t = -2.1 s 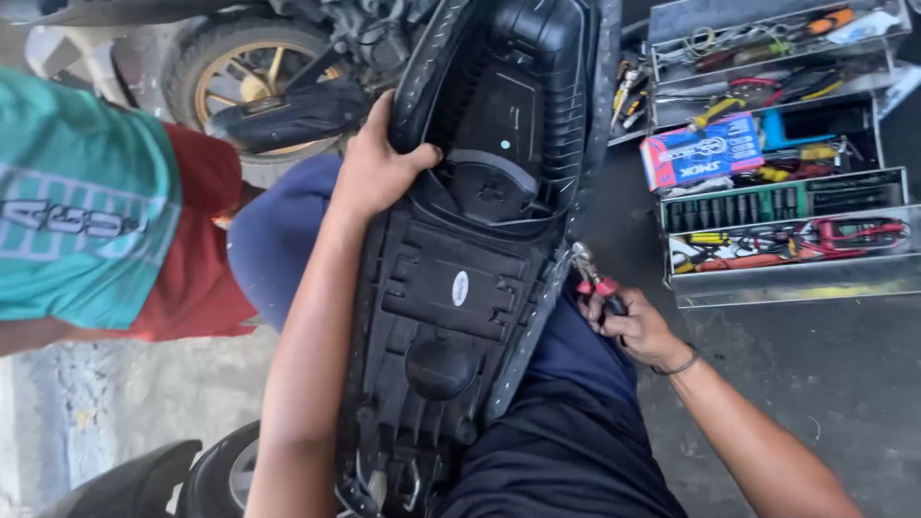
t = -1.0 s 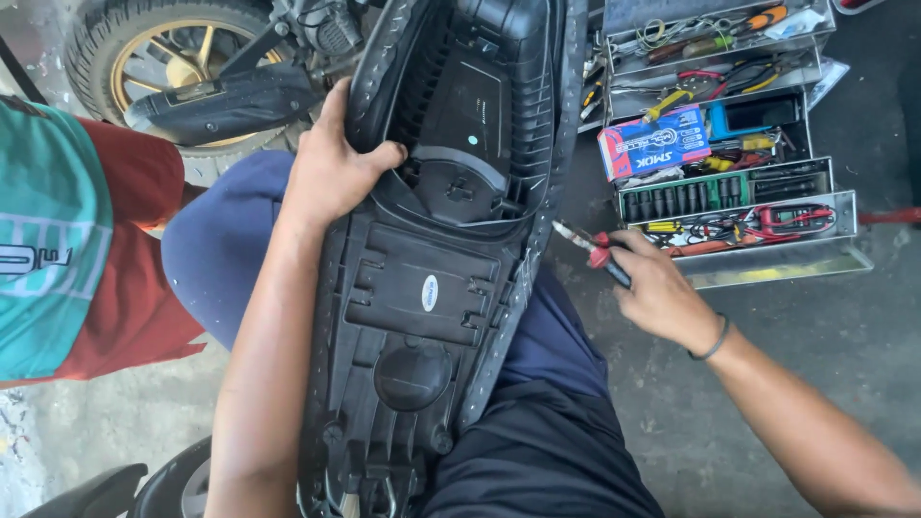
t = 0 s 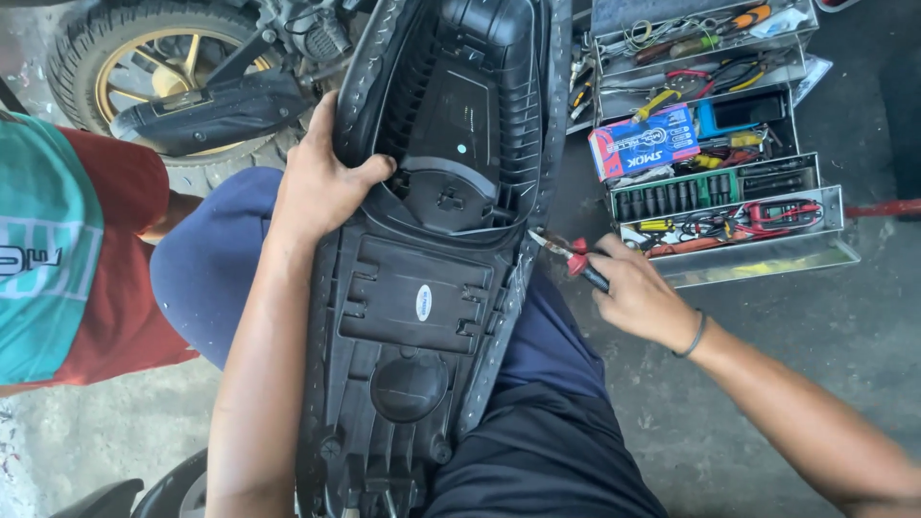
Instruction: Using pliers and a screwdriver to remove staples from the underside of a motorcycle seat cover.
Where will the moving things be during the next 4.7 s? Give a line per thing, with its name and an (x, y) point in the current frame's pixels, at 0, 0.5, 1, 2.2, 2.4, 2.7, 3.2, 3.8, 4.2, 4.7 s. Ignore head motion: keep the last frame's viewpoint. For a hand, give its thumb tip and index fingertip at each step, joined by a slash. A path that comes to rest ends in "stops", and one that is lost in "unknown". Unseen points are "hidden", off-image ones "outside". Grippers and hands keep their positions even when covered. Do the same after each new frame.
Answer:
red and black pliers: (574, 255) (577, 236) (593, 224) (617, 246) (611, 216) (583, 202) (586, 205) (609, 225) (602, 183) (603, 194)
right hand: (601, 290)/(581, 275) (614, 265)/(602, 246) (635, 255)/(610, 226) (666, 282)/(639, 254) (656, 257)/(633, 229) (608, 216)/(608, 210) (611, 222)/(614, 219) (648, 265)/(632, 236) (633, 196)/(630, 189) (619, 223)/(609, 221)

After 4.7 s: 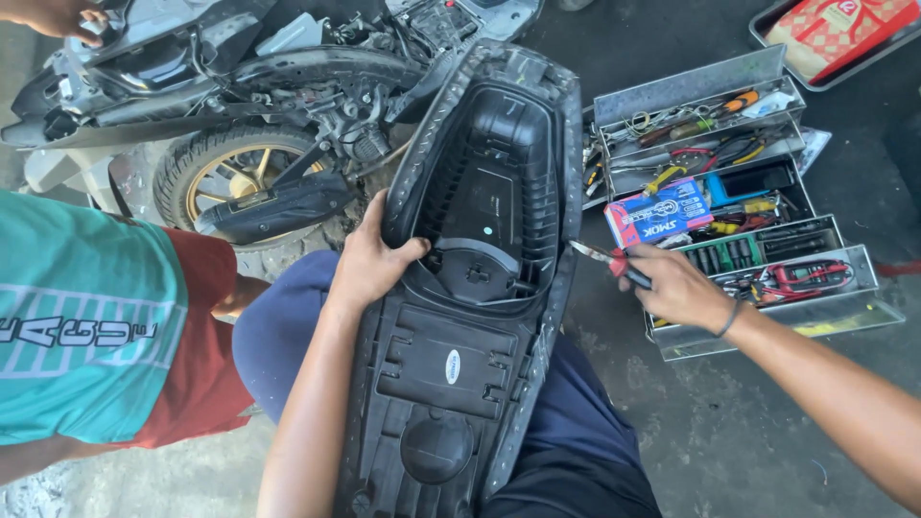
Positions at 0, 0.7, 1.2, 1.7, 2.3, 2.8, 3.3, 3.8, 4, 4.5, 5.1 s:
black motorcycle seat: (468, 312) (473, 314) (469, 316) (470, 315) (470, 317) (447, 374) (454, 375) stops
red and black pliers: (614, 262) (622, 254) (625, 277) (617, 236) (630, 246) (631, 299) (620, 289) (643, 339) (629, 342) (637, 284) (648, 283)
left hand: (424, 241)/(386, 194) (435, 243)/(399, 191) (424, 246)/(390, 197) (433, 243)/(398, 191) (426, 247)/(393, 195) (414, 301)/(394, 231) (425, 305)/(396, 238) (438, 302)/(418, 235) stops
right hand: (633, 288)/(623, 286) (657, 272)/(648, 265) (664, 299)/(640, 292) (647, 252)/(642, 240) (640, 286)/(631, 262) (671, 333)/(652, 308) (647, 302)/(654, 304) (658, 352)/(656, 338) (673, 362)/(646, 340) (672, 298)/(667, 290) (689, 301)/(675, 286)

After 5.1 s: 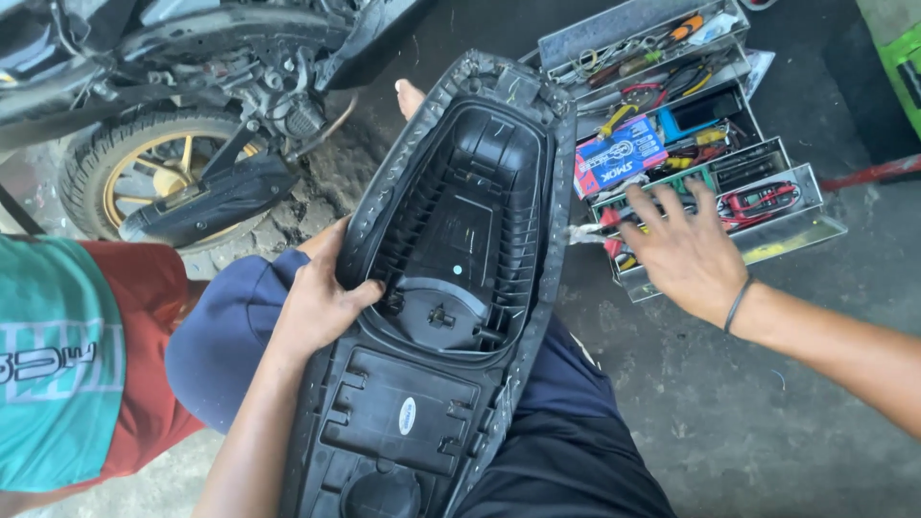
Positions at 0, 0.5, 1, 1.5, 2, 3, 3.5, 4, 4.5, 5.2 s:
black motorcycle seat: (426, 360) (425, 361) (433, 337) (434, 341) (426, 363) (425, 358) (427, 357) (423, 354) (426, 357) (411, 368)
red and black pliers: (607, 232) (600, 226) (587, 239) (599, 272) (608, 230) (602, 236) (599, 222) (590, 218) (618, 254) (624, 264)
left hand: (391, 282)/(360, 213) (390, 284)/(360, 216) (377, 277)/(352, 215) (379, 276)/(357, 212) (396, 284)/(362, 216) (374, 280)/(367, 212) (377, 280)/(354, 215) (372, 279)/(359, 212) (375, 276)/(364, 204) (356, 297)/(326, 226)
right hand: (649, 245)/(634, 231) (642, 252)/(631, 223) (633, 263)/(615, 256) (650, 287)/(622, 274) (643, 247)/(639, 238) (651, 262)/(632, 246) (634, 241)/(629, 226) (641, 242)/(615, 232) (623, 269)/(617, 249) (645, 293)/(625, 271)

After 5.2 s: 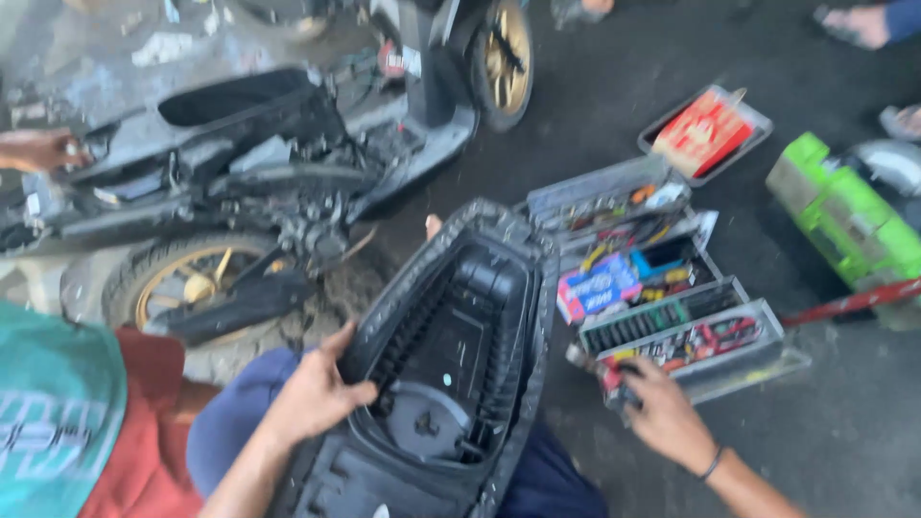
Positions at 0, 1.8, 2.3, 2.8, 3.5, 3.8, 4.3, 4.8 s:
black motorcycle seat: (410, 463) (413, 456) (407, 462) (388, 460) (395, 482) stops
red and black pliers: (606, 374) (586, 343) (597, 353) (608, 363) (578, 325) (568, 314) (571, 299) (562, 305)
left hand: (369, 388)/(350, 325) (540, 357)/(534, 319) (546, 368)/(552, 325) (563, 371)/(561, 370) (524, 331)/(521, 315) (520, 333)/(523, 314) (522, 329)/(522, 322) (521, 322)/(525, 303)
right hand: (626, 402)/(607, 380) (599, 363)/(580, 327) unknown

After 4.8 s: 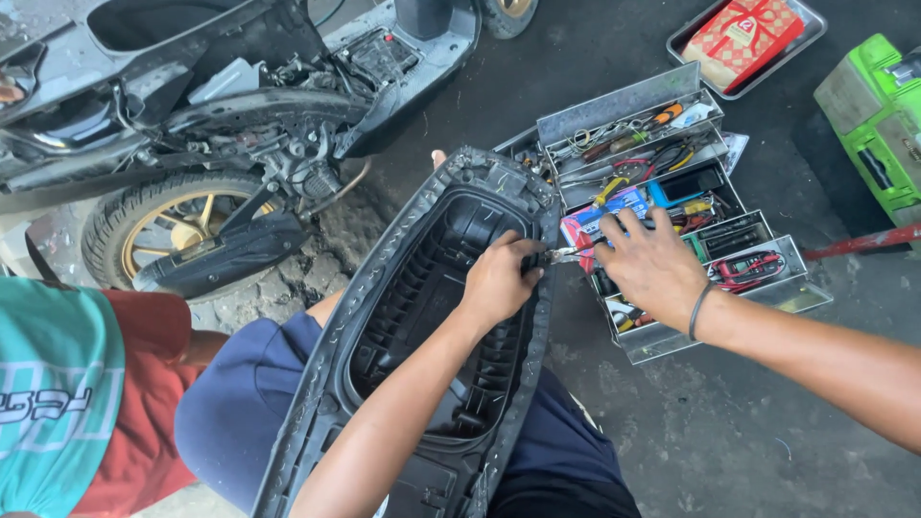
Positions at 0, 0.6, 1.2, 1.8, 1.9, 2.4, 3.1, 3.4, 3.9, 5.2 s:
black motorcycle seat: (406, 449) (404, 451) (410, 447) (407, 452) (407, 450) (407, 450) (408, 450) (406, 448) (410, 449) (437, 456)
red and black pliers: (583, 253) (608, 284) (594, 243) (594, 241) (592, 247) (587, 249) (596, 234) (585, 232) (609, 285) (609, 224)
left hand: (537, 275)/(542, 252) (533, 281)/(531, 239) (540, 262)/(541, 244) (533, 267)/(526, 245) (534, 265)/(526, 243) (536, 266)/(528, 243) (536, 262)/(535, 235) (528, 252)/(525, 235) (481, 253)/(488, 242) (506, 246)/(512, 252)
right hand: (617, 258)/(610, 253) (638, 303)/(623, 283) (633, 249)/(622, 241) (629, 249)/(624, 243) (627, 257)/(622, 250) (621, 260)/(618, 254) (635, 239)/(623, 234) (618, 235)/(615, 232) (647, 309)/(621, 293) (658, 241)/(630, 225)

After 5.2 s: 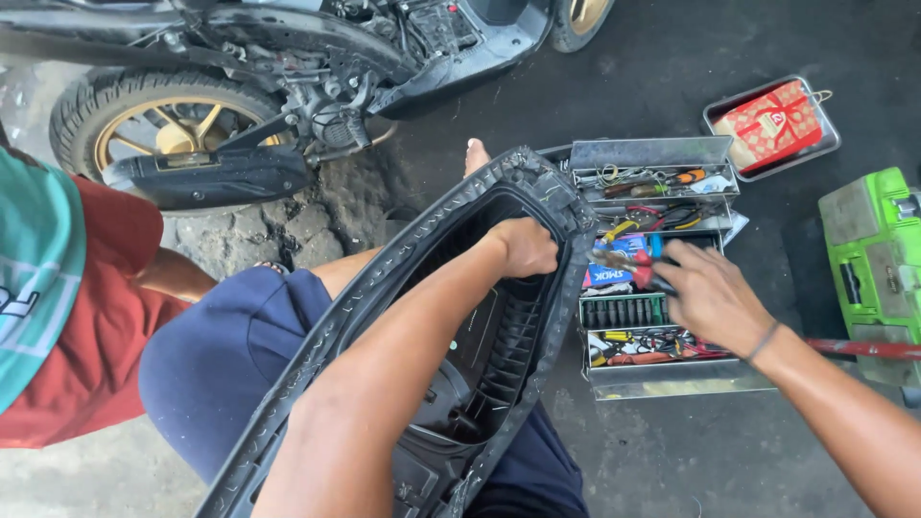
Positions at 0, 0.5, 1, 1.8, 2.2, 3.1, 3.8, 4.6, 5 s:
black motorcycle seat: (407, 449) (393, 435) (391, 435) (381, 436) (385, 439) (383, 441) (391, 448) (402, 429) (433, 427)
red and black pliers: (639, 268) (631, 356) (635, 255) (636, 264) (630, 242) (639, 274) (627, 292) (595, 367) (613, 328)
left hand: (531, 257)/(533, 265) (569, 285)/(571, 285) (577, 256)/(580, 222) (570, 253)/(573, 217) (577, 244)/(577, 231) (578, 224)/(579, 231) (581, 216)/(585, 223) (401, 196)/(342, 215) (385, 372)/(353, 302)
right hand: (682, 297)/(659, 275) (648, 385)/(624, 360) (667, 280)/(654, 263) (669, 291)/(652, 271) (669, 271)/(653, 248) (687, 299)/(658, 280) (674, 314)/(646, 293) (571, 390)/(563, 372) (574, 333)/(579, 321)

